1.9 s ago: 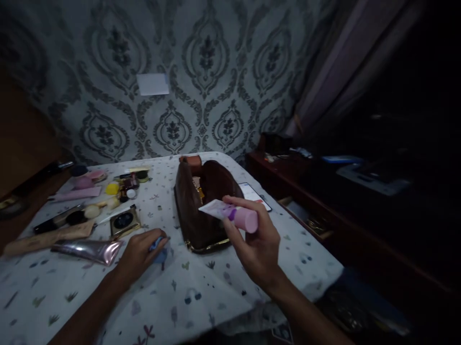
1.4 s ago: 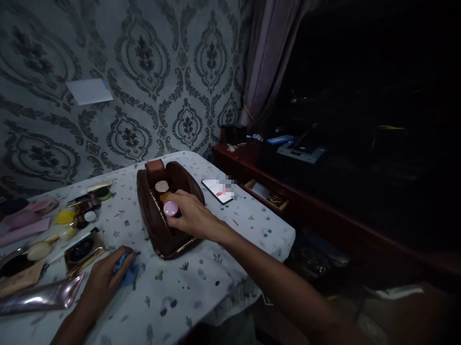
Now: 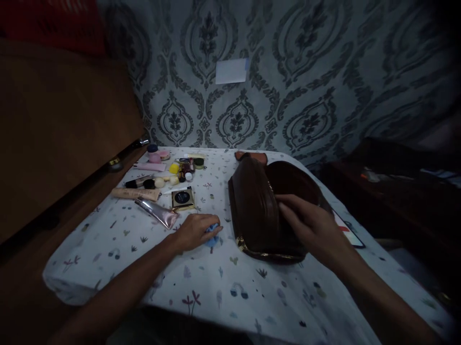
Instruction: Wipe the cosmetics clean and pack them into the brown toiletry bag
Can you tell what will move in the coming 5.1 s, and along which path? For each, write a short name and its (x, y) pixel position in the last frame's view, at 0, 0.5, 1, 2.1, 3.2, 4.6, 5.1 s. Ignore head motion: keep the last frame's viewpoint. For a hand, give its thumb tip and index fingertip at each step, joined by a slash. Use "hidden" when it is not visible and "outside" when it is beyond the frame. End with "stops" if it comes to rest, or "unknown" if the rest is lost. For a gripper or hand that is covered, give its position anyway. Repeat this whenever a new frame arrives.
blue wiping cloth: (212, 236) (202, 217) (185, 203) (177, 198) (147, 191) hidden (194, 202)
black and gold square compact: (183, 198) (183, 198) (191, 197) (182, 204) (178, 201) (167, 198) (167, 198)
left hand: (220, 227)/(218, 230) (203, 208)/(203, 211) (187, 197)/(187, 196) (174, 189)/(173, 191) (140, 188)/(146, 177) (196, 182)/(195, 174) (191, 206)/(192, 205)
right hand: (278, 206)/(270, 205) (217, 230)/(207, 228) (191, 204)/(190, 197) (188, 214)/(185, 202) (188, 216)/(185, 203) (200, 205)/(201, 192) (200, 202)/(203, 188)

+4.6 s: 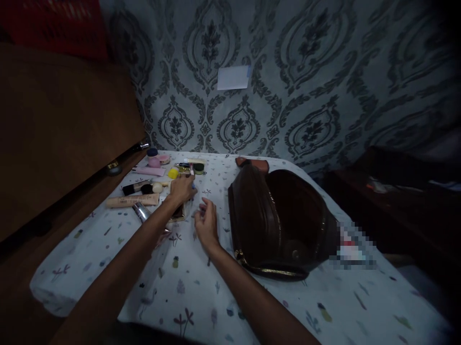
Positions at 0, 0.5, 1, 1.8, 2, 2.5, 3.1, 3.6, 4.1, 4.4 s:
blue wiping cloth: hidden (192, 210) (185, 205) (199, 213) (192, 209) (184, 213) (186, 211) (184, 214) (185, 215) (199, 218)
dark amber bottle with white cap: (185, 176) (185, 176) (195, 192) (206, 213) (201, 212) (197, 209) (200, 211) (198, 209) (200, 212) (203, 215)
left hand: (195, 188)/(194, 180) (188, 214)/(190, 212) (185, 198)/(186, 196) (201, 201)/(199, 195) (194, 196)/(193, 201) (184, 187)/(187, 195) (192, 193)/(186, 204) (192, 195)/(193, 198) (195, 199)/(188, 207) (201, 205)/(198, 210)
right hand: (197, 213)/(199, 199) (198, 210)/(201, 196) (198, 201)/(201, 193) (206, 214)/(209, 209) (207, 211)/(209, 211) (210, 209)/(211, 208) (213, 206)/(212, 216) (211, 209)/(211, 207) (212, 209)/(213, 205) (205, 215)/(206, 208)

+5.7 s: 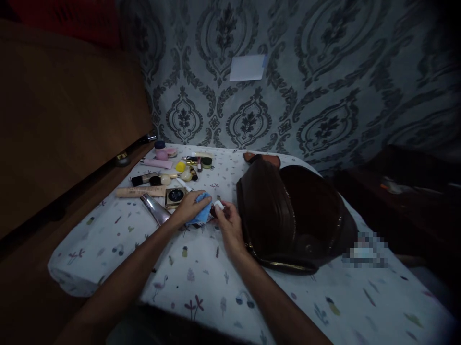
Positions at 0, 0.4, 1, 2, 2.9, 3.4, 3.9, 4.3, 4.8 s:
left hand: (212, 198)/(204, 204) (212, 194)/(210, 197) (210, 190)/(202, 196) (206, 186)/(207, 186) (205, 186)/(203, 192) (207, 189)/(204, 189) (208, 190)/(206, 187) (208, 189)/(205, 188) (207, 188)/(204, 193)
right hand: (216, 205)/(218, 203) (203, 213)/(208, 201) (199, 221)/(210, 202) (218, 205)/(214, 205) (214, 205)/(207, 208) (221, 200)/(208, 205) (218, 202)/(211, 206) (208, 209)/(211, 206) (212, 207)/(207, 208)

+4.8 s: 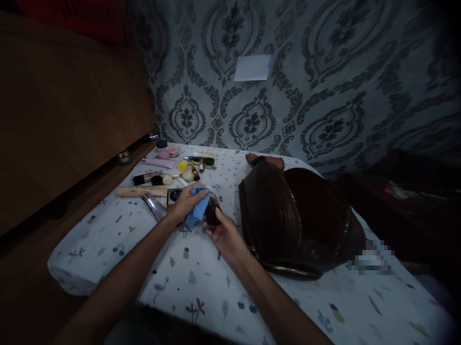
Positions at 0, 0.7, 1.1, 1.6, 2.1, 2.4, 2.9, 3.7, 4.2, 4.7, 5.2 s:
blue wiping cloth: (197, 208) (198, 208) (196, 208) (200, 206) (200, 206) (199, 208) (200, 210) (199, 203) (197, 203) (204, 212) (206, 212)
dark amber bottle with white cap: (212, 210) (216, 211) (218, 210) (216, 209) (217, 208) (217, 205) (220, 208) (215, 210) (218, 209) (219, 208) (222, 207)
right hand: (215, 208)/(209, 210) (223, 204)/(212, 211) (225, 202)/(211, 212) (210, 210)/(216, 203) (209, 213)/(214, 206) (211, 211)/(217, 204) (214, 216)/(224, 200) (210, 218)/(219, 203) (213, 216)/(223, 201) (217, 215)/(224, 200) (217, 212)/(228, 199)

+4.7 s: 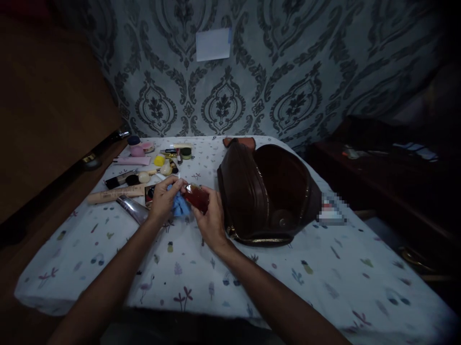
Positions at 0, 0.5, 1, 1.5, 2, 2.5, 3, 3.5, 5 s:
blue wiping cloth: (179, 204) (180, 204) (160, 200) (153, 190) (180, 195) (180, 199) (185, 203) (185, 201) (181, 197)
dark amber bottle with white cap: (196, 196) (199, 195) (202, 192) (199, 193) (196, 198) (193, 199) (197, 195) (199, 195) (195, 207)
left hand: (185, 180)/(185, 188) (181, 176)/(181, 184) (174, 179)/(166, 182) (145, 163)/(144, 169) (186, 180)/(189, 181) (180, 177)/(186, 178) (188, 185)/(190, 177) (191, 186)/(192, 180) (192, 187)/(186, 200)
right hand: (195, 204)/(199, 188) (194, 201)/(204, 187) (195, 199)/(206, 187) (192, 199)/(203, 187) (188, 203)/(199, 190) (200, 188)/(191, 198) (209, 185)/(196, 196) (206, 187)/(196, 188) (184, 206)/(186, 198)

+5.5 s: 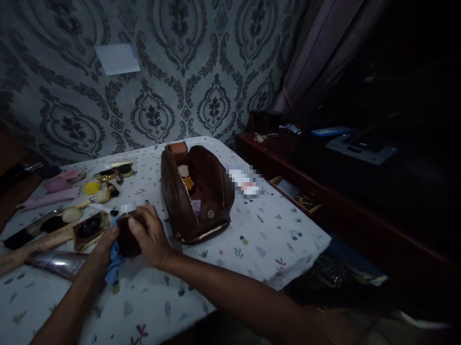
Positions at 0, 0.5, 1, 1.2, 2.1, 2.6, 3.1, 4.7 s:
blue wiping cloth: (114, 259) (120, 252) (123, 238) (118, 231) (159, 178) (158, 187) (158, 195) (164, 164)
dark amber bottle with white cap: (129, 233) (137, 232) (137, 218) (135, 216) (187, 175) (202, 162) (194, 158) hidden
left hand: (123, 221)/(126, 218) (134, 220)/(136, 219) (131, 213)/(129, 213) (132, 210)/(129, 205) (178, 161)/(176, 163) (176, 176)/(179, 176) (172, 180)/(176, 180) (188, 171)/(192, 169)
right hand: (126, 223)/(125, 220) (134, 213)/(140, 219) (127, 218)/(131, 204) (121, 219)/(128, 204) (192, 156)/(189, 153) (206, 145)/(205, 142) (191, 154)/(187, 154) (196, 165)/(193, 162)

